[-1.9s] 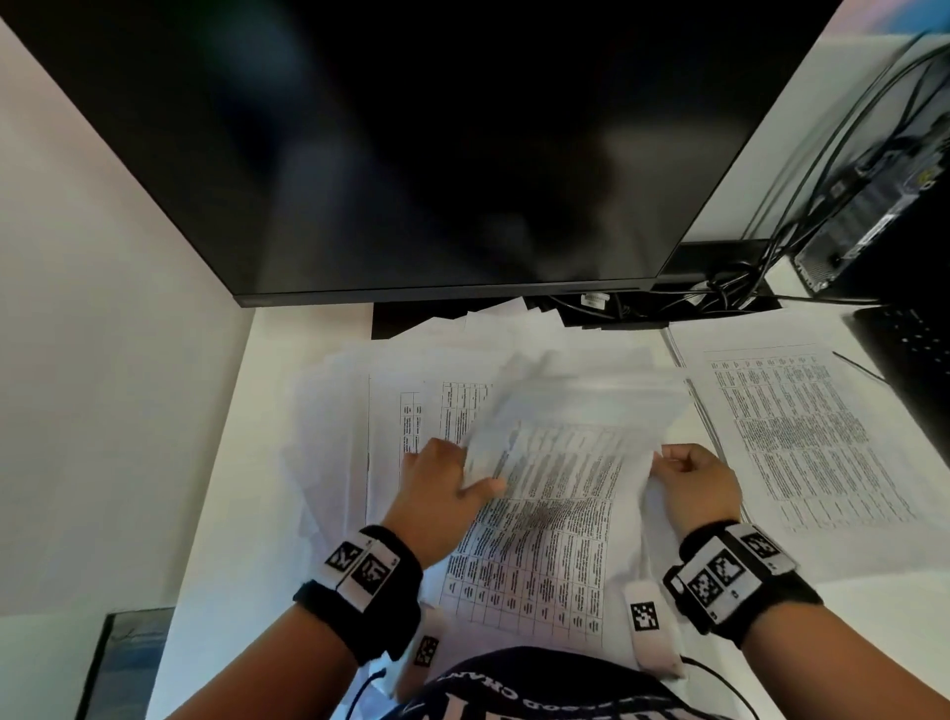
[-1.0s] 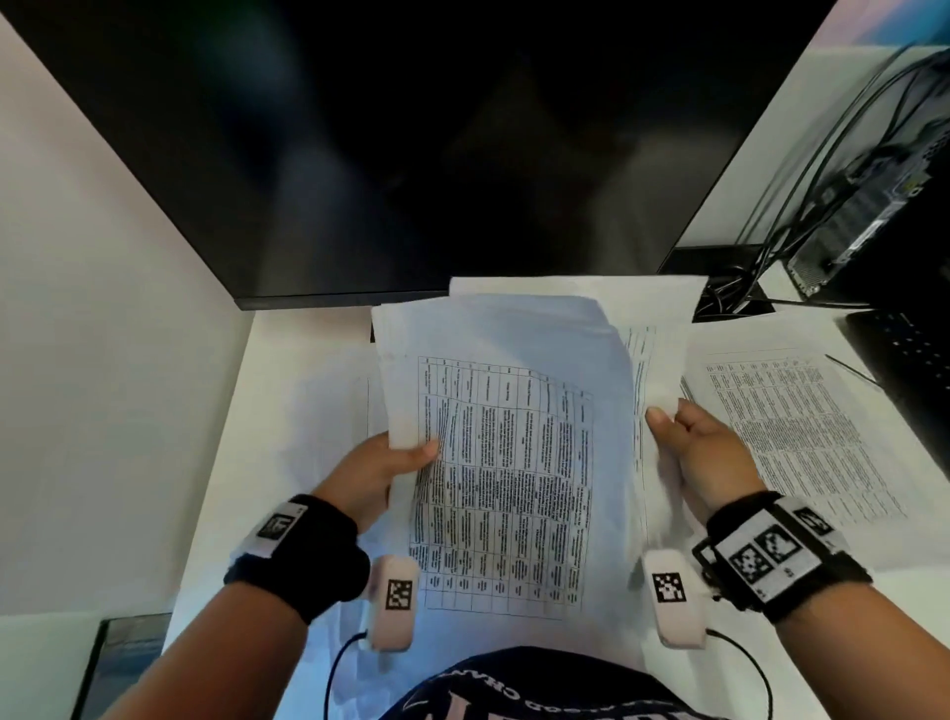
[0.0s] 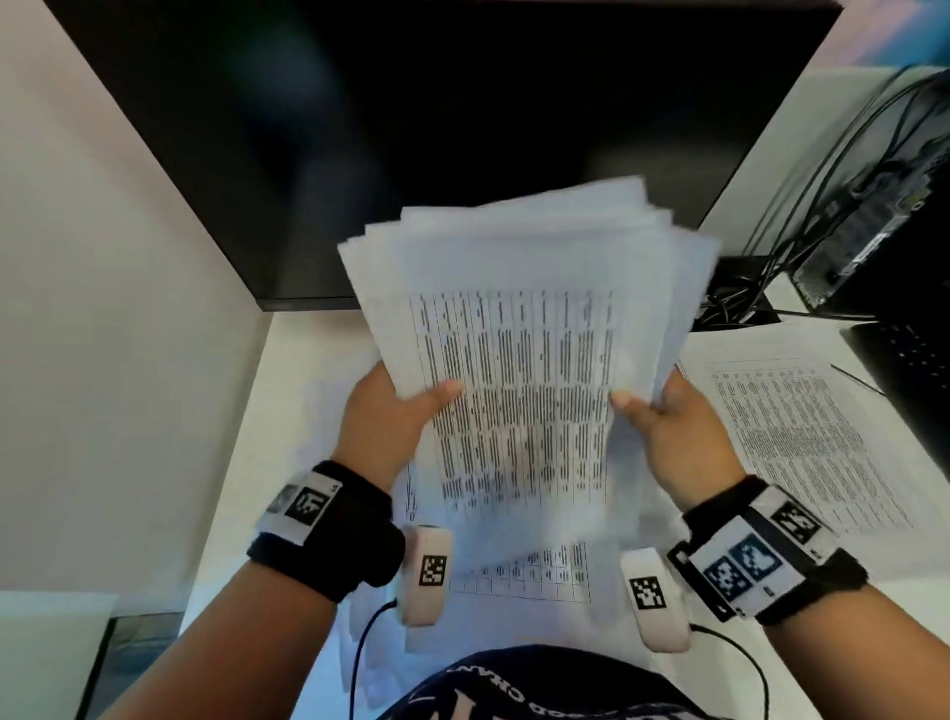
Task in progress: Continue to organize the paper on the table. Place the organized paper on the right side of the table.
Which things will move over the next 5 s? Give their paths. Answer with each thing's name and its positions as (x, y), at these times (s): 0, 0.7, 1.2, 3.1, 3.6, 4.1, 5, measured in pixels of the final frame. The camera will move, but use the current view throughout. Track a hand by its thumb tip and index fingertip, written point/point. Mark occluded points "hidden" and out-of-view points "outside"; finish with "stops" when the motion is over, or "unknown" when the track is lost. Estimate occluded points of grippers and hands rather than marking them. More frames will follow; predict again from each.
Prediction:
bundle of printed sheets: (520, 379) (554, 364) (521, 371) hidden hidden (792, 438) (792, 438)
bundle of printed sheets: (520, 572) (520, 572) (520, 572) (520, 572) (520, 572) (520, 572) (509, 500)
left hand: (463, 378)/(448, 344) (510, 385)/(495, 335) (505, 450)/(479, 379) unknown
right hand: (611, 386)/(604, 356) (626, 358)/(656, 314) (618, 289)/(662, 242) unknown

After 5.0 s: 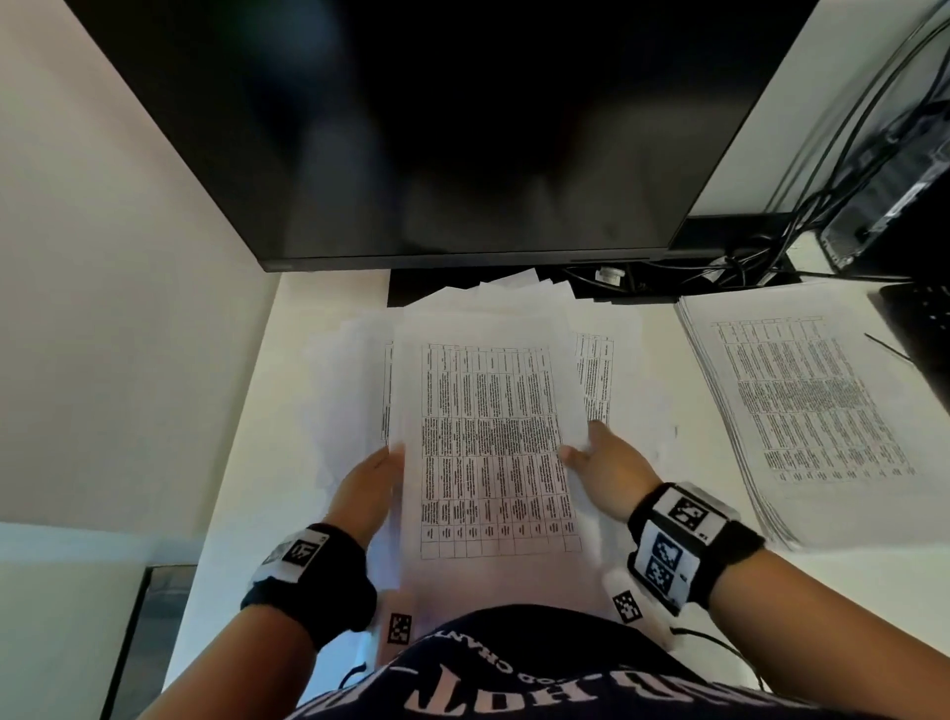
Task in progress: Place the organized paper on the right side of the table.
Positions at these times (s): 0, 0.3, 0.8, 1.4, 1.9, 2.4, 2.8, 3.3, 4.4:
bundle of printed sheets: (490, 445) (470, 463) (503, 548) (459, 491) (446, 489) (452, 437) (473, 525) (465, 477) (473, 466)
left hand: (411, 437)/(412, 448) (422, 482)/(420, 482) (428, 546)/(417, 549) (425, 498)/(399, 462) (403, 514)/(384, 468) (380, 440)/(338, 400) (392, 501)/(395, 490) (378, 476)/(381, 466) (374, 420)/(394, 394)
right hand: (560, 442)/(583, 431) (575, 403)/(574, 424) (604, 417)/(616, 420) (568, 427)/(567, 431) (546, 426)/(537, 410) (549, 454)/(515, 428) (580, 406)/(601, 385) (630, 385)/(620, 374) (619, 409)/(600, 397)

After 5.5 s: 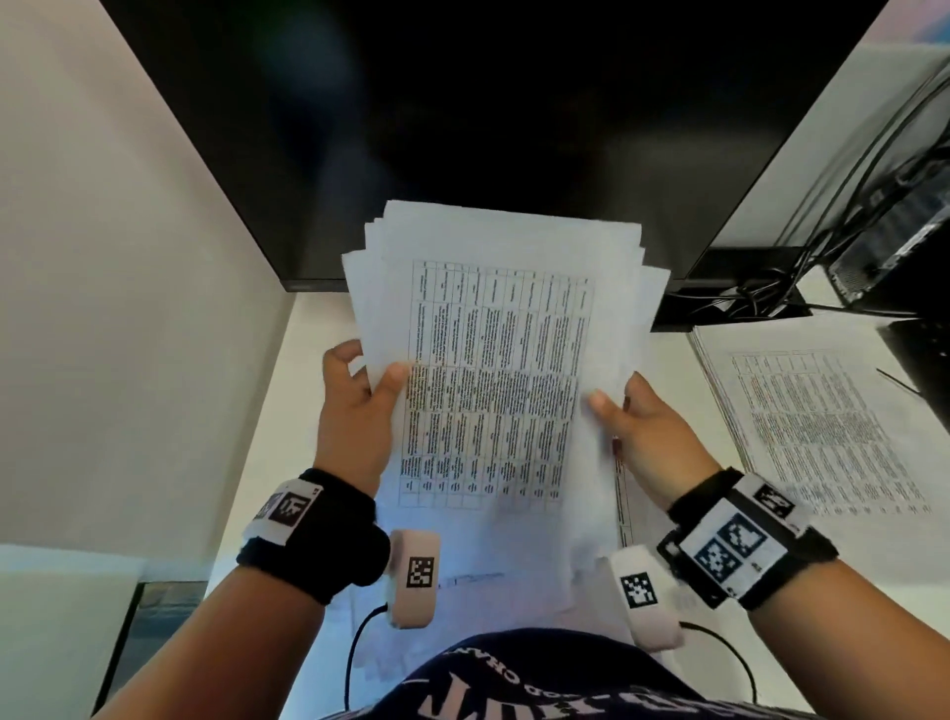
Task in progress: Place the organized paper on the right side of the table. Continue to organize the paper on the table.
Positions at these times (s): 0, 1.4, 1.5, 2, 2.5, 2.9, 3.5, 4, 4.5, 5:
bundle of printed sheets: (494, 393) (546, 325) (564, 336) (674, 429) (733, 433) (774, 436) (825, 440) stops
bundle of printed sheets: hidden (547, 528) (547, 528) (547, 528) (547, 528) (547, 528) (547, 528) (476, 494) (438, 477) (471, 481)
left hand: (396, 359)/(374, 342) (459, 358)/(456, 329) (475, 358)/(477, 337) (605, 421)/(583, 419) unknown
right hand: (583, 386)/(584, 364) (656, 362)/(657, 327) (673, 368)/(675, 328) (783, 430)/(762, 418) unknown

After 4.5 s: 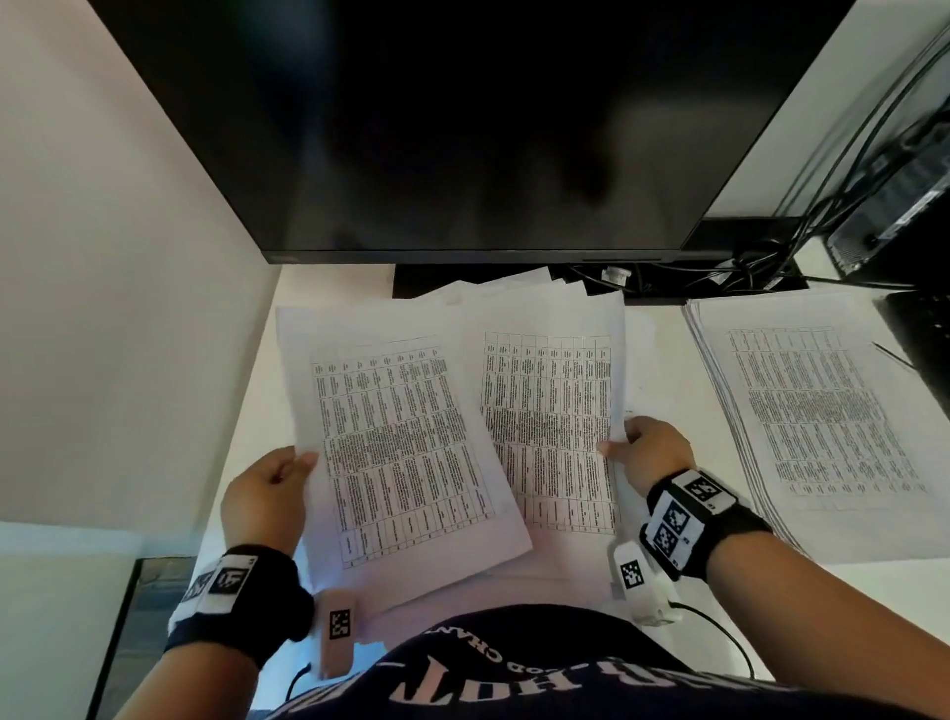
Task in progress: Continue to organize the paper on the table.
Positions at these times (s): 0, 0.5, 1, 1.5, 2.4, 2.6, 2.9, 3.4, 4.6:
bundle of printed sheets: (423, 450) (456, 453) (483, 468) (486, 505) (417, 460) (417, 434) (438, 438) (472, 468) (489, 449)
left hand: (311, 450)/(316, 461) (361, 442)/(367, 450) (414, 493)/(429, 474) (418, 532)/(419, 526) (360, 463)/(356, 458) (350, 441)/(352, 430) (378, 425)/(300, 399) (426, 502)/(413, 461) (414, 426)/(405, 350)
right hand: (595, 441)/(613, 446) (587, 448)/(583, 455) (631, 389)/(614, 370) (572, 387)/(579, 363) (519, 454)/(529, 424) (548, 440)/(539, 416) (523, 429)/(504, 424) (580, 410)/(610, 402) (598, 329)/(590, 336)

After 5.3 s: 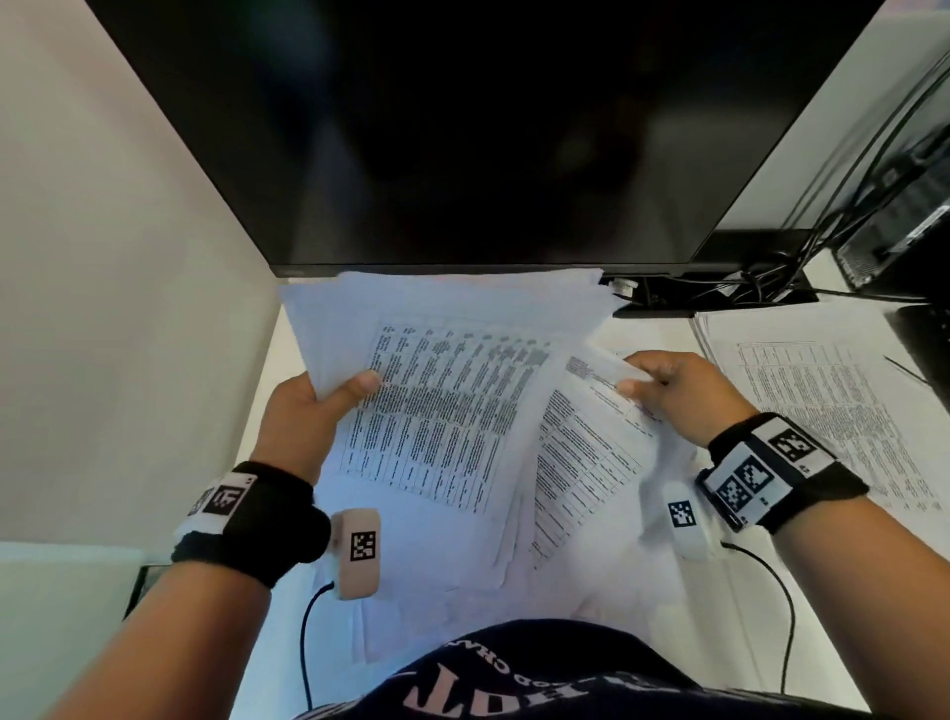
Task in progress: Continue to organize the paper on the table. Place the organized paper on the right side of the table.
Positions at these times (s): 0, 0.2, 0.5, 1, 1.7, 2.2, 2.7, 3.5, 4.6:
bundle of printed sheets: (460, 423) (452, 414) (452, 411) (437, 393) (481, 399) (506, 235) (501, 307) (575, 334) hidden
left hand: (376, 373)/(374, 367) (360, 368)/(357, 360) (376, 368)/(376, 362) (331, 370)/(291, 349) (381, 369)/(388, 349) (368, 297)/(339, 258) (402, 321)/(375, 287) (501, 373)/(483, 337) unknown
right hand: (618, 383)/(604, 380) (611, 384)/(599, 383) (564, 411)/(576, 369) (619, 392)/(615, 394) (572, 379)/(576, 371) (584, 332)/(606, 277) (584, 330)/(605, 282) (702, 383)/(689, 371) unknown

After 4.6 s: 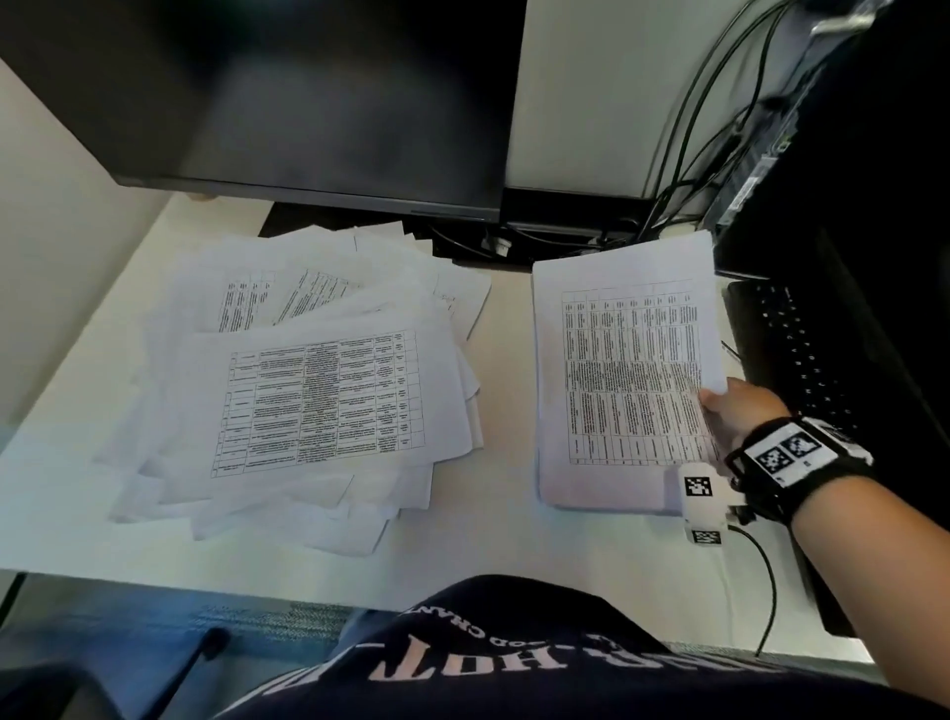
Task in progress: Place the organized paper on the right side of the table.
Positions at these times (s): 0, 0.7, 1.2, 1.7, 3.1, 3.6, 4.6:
bundle of printed sheets: (315, 404) (315, 404) (315, 404) (291, 417) (261, 352) (318, 346) (231, 354)

